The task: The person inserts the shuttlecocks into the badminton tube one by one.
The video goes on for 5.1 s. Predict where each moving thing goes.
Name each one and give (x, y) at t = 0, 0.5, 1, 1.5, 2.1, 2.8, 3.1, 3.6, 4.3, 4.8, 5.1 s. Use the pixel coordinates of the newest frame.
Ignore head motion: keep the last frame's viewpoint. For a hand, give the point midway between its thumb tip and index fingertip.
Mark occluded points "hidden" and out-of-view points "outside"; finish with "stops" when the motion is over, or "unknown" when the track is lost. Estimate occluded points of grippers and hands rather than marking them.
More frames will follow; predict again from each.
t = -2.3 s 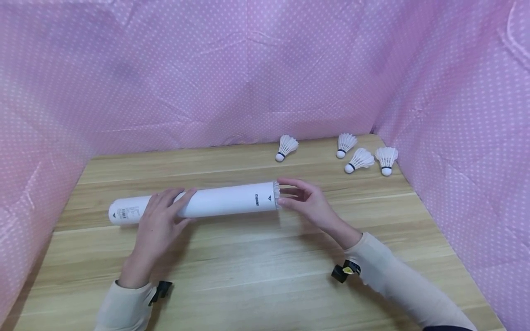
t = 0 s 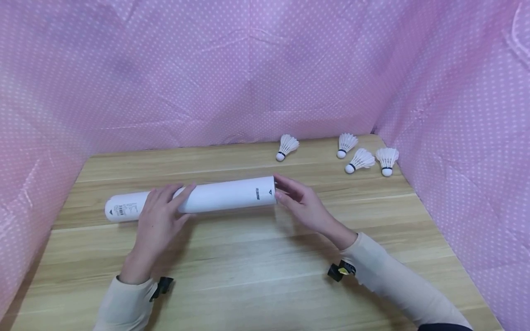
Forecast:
white feather shuttlecock: (287, 147) (287, 147) (287, 147) (287, 147) (287, 147) (284, 148) (282, 152) (281, 159) stops
right hand: (273, 185) (280, 184) (294, 167) (299, 150) (294, 144) (292, 147) (291, 154) (288, 167) (287, 161) stops

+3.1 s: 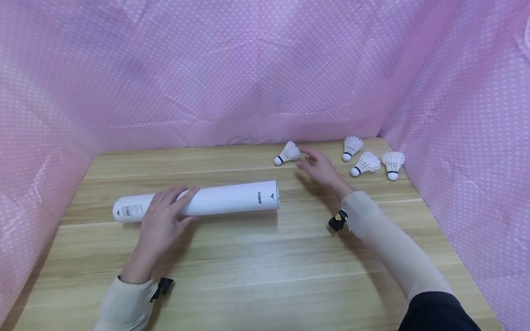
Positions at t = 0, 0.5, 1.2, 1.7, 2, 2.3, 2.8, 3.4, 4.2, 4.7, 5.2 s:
white badminton tube: (196, 201) (195, 202) (193, 202) (195, 203) (195, 202) (195, 202) (195, 202) (194, 202) (192, 201) (190, 201) (185, 202)
white feather shuttlecock: (288, 154) (287, 161) (286, 164) (285, 164) (286, 164) (286, 164) (286, 165) (289, 167) (291, 188) (293, 218) (288, 219)
right hand: (297, 156) (293, 169) (293, 163) (291, 160) (290, 161) (290, 162) (291, 162) (297, 163) (307, 180) (300, 199) (284, 235)

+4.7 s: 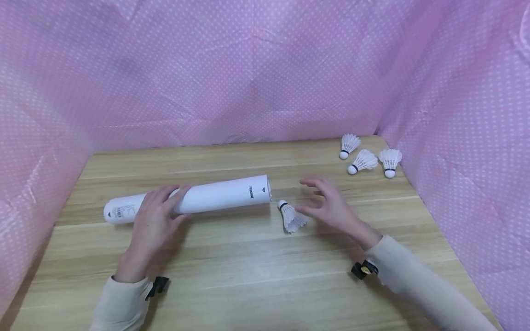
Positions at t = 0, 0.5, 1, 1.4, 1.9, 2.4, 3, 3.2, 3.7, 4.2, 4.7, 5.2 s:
white feather shuttlecock: (290, 216) (285, 217) (293, 209) (299, 200) (298, 199) (299, 199) (299, 192) (297, 190) (286, 193) (281, 195) stops
right hand: (297, 197) (281, 233) (294, 221) (307, 204) (306, 199) (307, 198) (311, 191) (309, 189) (297, 191) (284, 192) stops

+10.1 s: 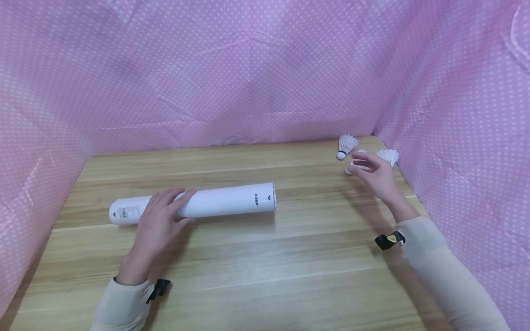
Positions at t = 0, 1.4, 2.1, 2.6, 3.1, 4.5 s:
white feather shuttlecock: (357, 162) (343, 167) (339, 169) stops

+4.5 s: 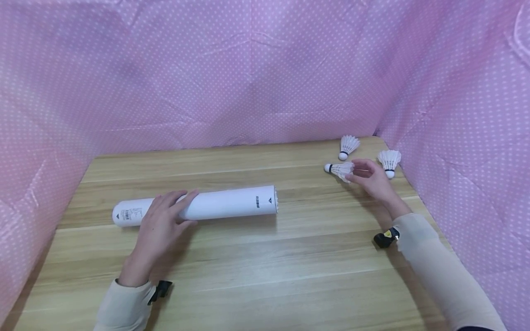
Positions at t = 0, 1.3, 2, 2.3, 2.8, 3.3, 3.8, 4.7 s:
white feather shuttlecock: (340, 170) (329, 176) (305, 187) (296, 192) (286, 194) (282, 196) stops
right hand: (350, 169) (341, 173) (318, 184) (308, 187) (295, 192) (286, 192) stops

